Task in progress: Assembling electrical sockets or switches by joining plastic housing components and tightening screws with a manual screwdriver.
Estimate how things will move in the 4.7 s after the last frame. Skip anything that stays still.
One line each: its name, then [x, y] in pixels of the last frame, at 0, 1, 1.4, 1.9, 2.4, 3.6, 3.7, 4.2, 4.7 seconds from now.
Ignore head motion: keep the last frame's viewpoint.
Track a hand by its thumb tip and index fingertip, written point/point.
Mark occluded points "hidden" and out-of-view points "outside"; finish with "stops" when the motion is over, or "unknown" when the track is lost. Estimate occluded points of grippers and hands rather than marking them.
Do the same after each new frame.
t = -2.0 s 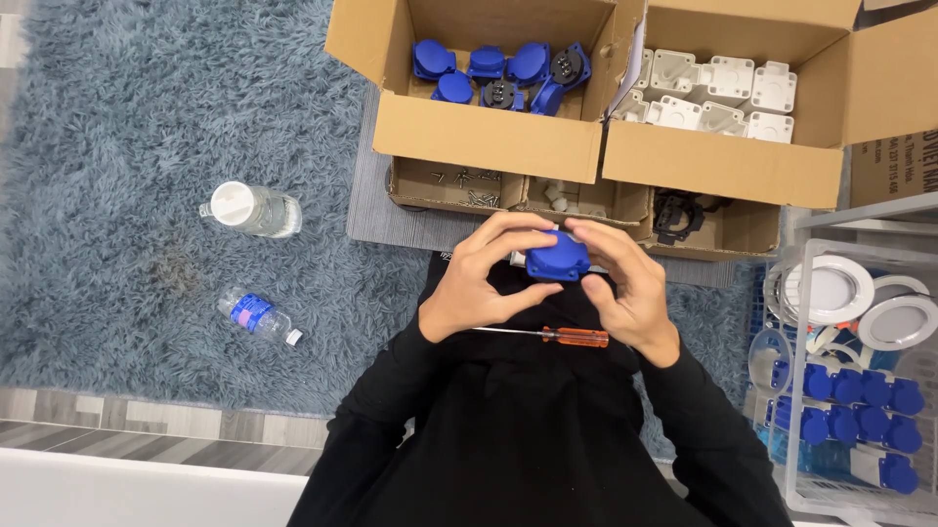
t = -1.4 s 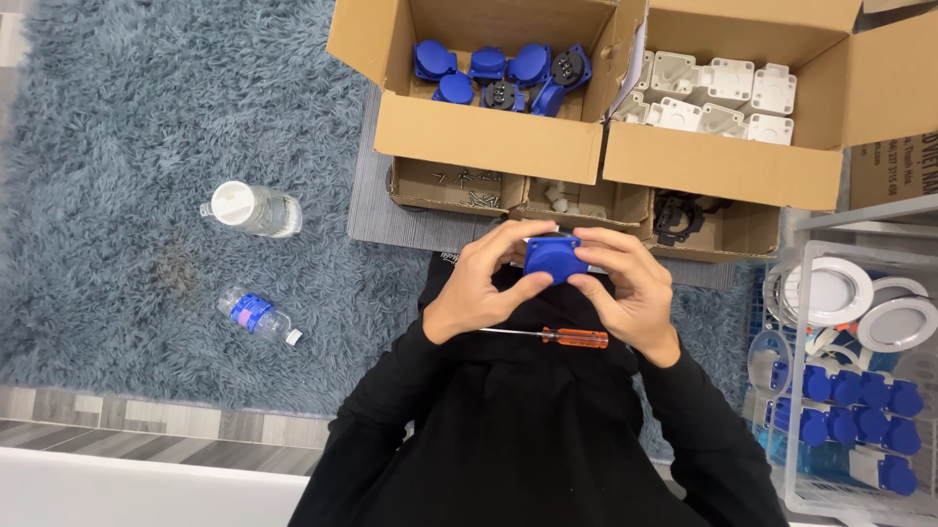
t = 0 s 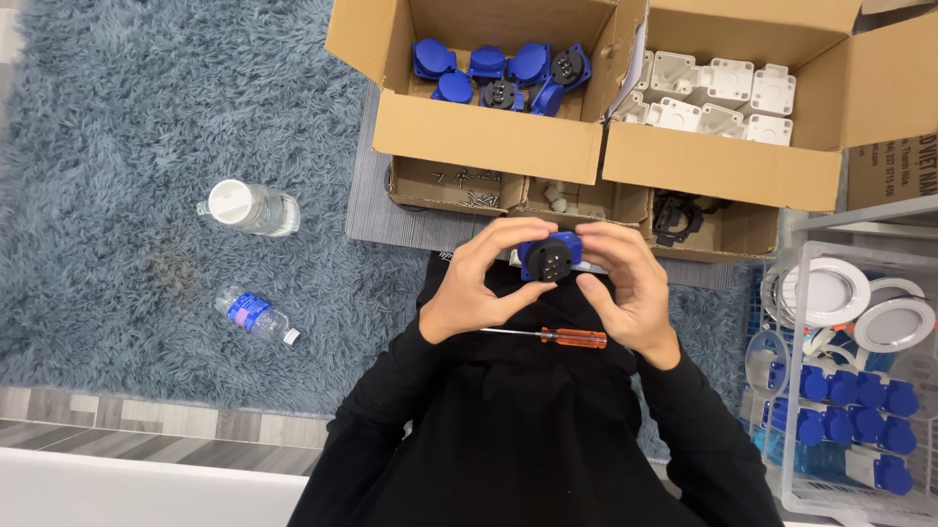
blue socket with hinged lid and black terminal block: [550, 258] [565, 278] [562, 277] [551, 274] [546, 277] [555, 258] stops
left hand: [555, 283]/[550, 229] [553, 312]/[561, 225] [560, 301]/[568, 231] [528, 262]/[562, 227] [516, 246]/[560, 238] [564, 275]/[567, 228] [565, 281]/[562, 223] [561, 277]/[562, 237] [558, 278]/[553, 215]
right hand: [579, 270]/[582, 236] [551, 303]/[581, 238] [544, 300]/[572, 269] [537, 294]/[562, 256] [618, 260]/[595, 241] [580, 264]/[579, 224] [578, 264]/[579, 227] [581, 274]/[576, 226] [570, 271]/[578, 241]

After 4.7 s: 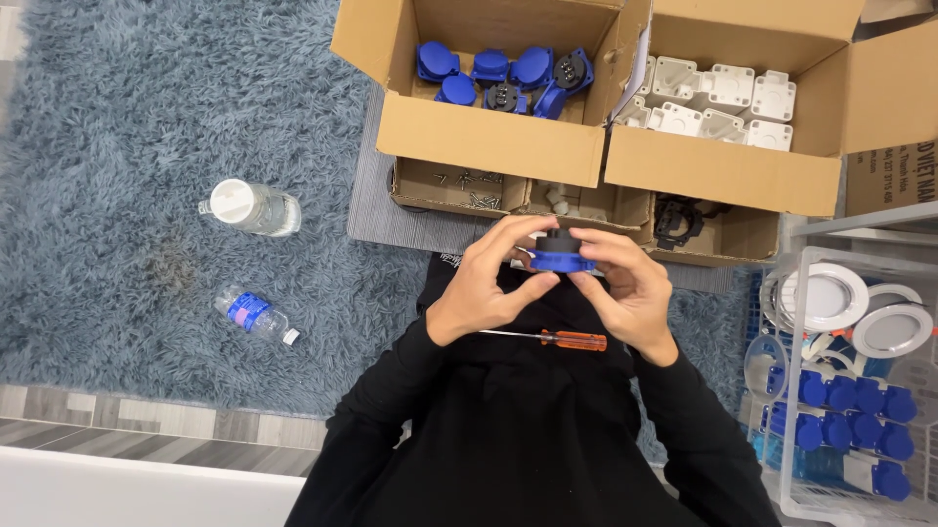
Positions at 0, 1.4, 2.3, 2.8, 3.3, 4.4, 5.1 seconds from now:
blue socket with hinged lid and black terminal block: [558, 253] [477, 57] [465, 40] stops
white plastic socket housing: hidden [544, 243] [540, 245] [554, 264] [559, 284] [562, 290] [563, 278]
left hand: [560, 278]/[555, 215] [483, 84]/[492, 22] [493, 230]/[441, 277] [496, 243]/[450, 289] [508, 255]/[457, 292] [530, 281]/[559, 246] [547, 309]/[549, 233]
right hand: [572, 272]/[581, 242] [531, 280]/[532, 253] [531, 269]/[534, 238] [541, 290]/[558, 252] [539, 313]/[572, 247] [541, 311]/[581, 269] [545, 313]/[564, 261]

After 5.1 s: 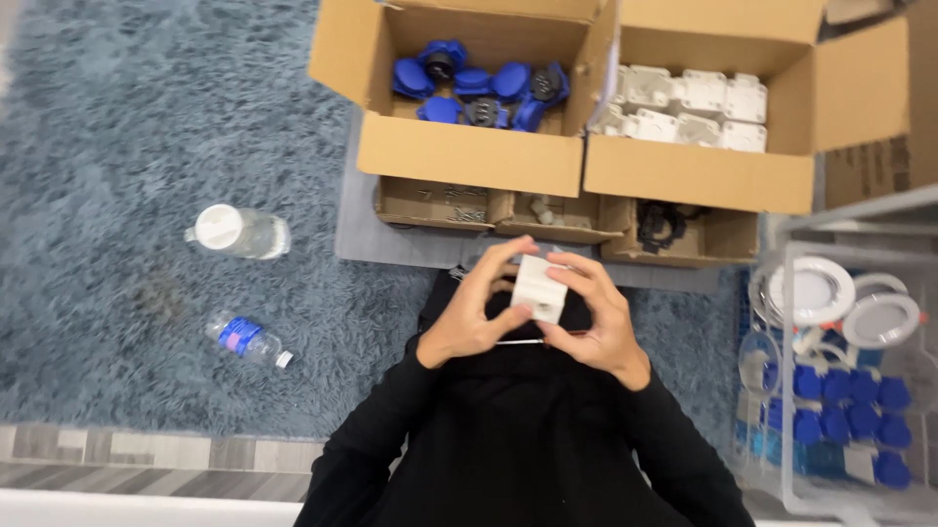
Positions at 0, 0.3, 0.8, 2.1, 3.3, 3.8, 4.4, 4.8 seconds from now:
white plastic socket housing: [539, 288] [546, 283] [549, 273] [541, 279] [765, 83] hidden hidden hidden
assembled white socket with blue lid: [876, 465] [876, 465] [876, 465] [876, 465] [876, 465] [876, 465] [876, 465] [851, 416]
left hand: [537, 316]/[534, 241] [538, 314]/[534, 244] [544, 319]/[533, 236] [541, 314]/[544, 266] [542, 310]/[551, 273] [551, 332]/[565, 312] [549, 361]/[553, 344] [541, 347]/[544, 328]
right hand: [535, 320]/[551, 267] [541, 323]/[549, 277] [556, 299]/[577, 239] [565, 302]/[563, 239] [764, 55]/[801, 88] unknown

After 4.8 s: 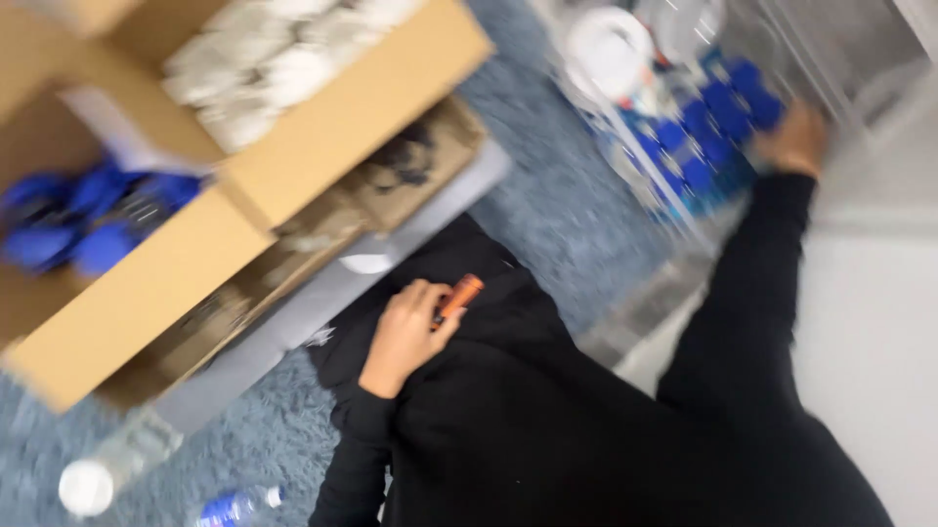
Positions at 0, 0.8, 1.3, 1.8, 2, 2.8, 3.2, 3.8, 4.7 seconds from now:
assembled white socket with blue lid: [764, 117] [571, 208] [332, 321] [315, 325] [319, 317] [316, 317] stops
orange-handled screwdriver: [453, 302] [456, 283] [430, 320] stops
left hand: [454, 306]/[444, 289] [464, 293]/[448, 271] [369, 321]/[324, 280] [331, 309]/[324, 286] [334, 298]/[326, 280] [328, 299]/[315, 291] [341, 294]/[312, 295] [338, 287]/[309, 284] [346, 288]/[307, 286]

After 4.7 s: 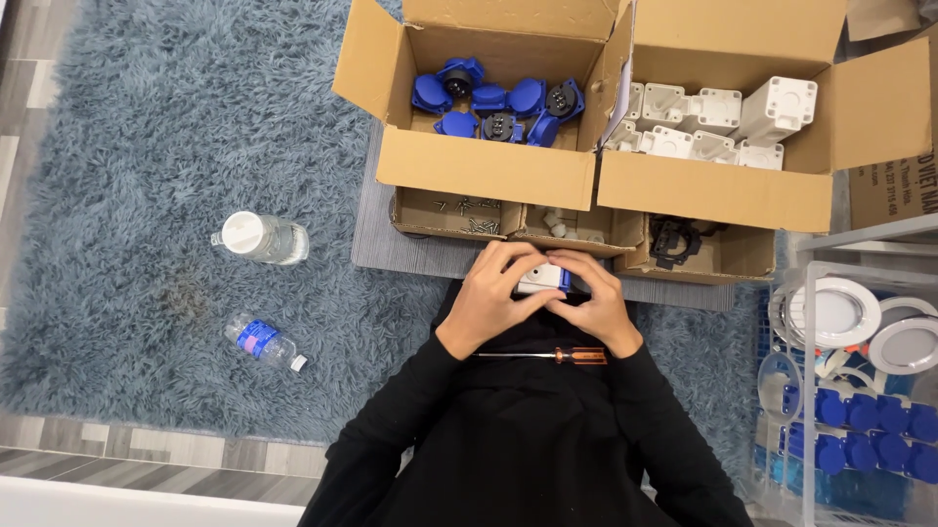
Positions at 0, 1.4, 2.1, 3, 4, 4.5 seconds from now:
left hand: [557, 283]/[544, 259] [544, 277]/[537, 277] [548, 244]/[545, 241] [557, 244]/[554, 244] [555, 295]/[558, 262] [555, 286]/[556, 256]
right hand: [539, 292]/[551, 259] [538, 294]/[551, 259] [538, 294]/[553, 259] [538, 292]/[554, 257] [552, 292]/[563, 258] [574, 343]/[584, 318]

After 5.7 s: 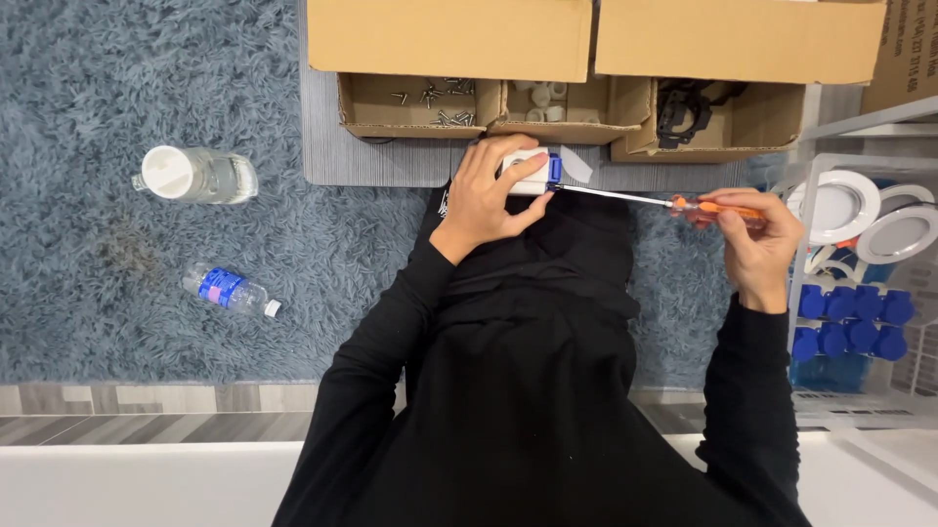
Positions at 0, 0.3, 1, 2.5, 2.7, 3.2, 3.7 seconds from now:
right hand: [721, 214]/[728, 203] [725, 210]/[731, 200] [708, 208]/[706, 198] [699, 210]/[711, 187] [709, 185]/[692, 182] [703, 197]/[701, 175] [708, 187]/[699, 178]

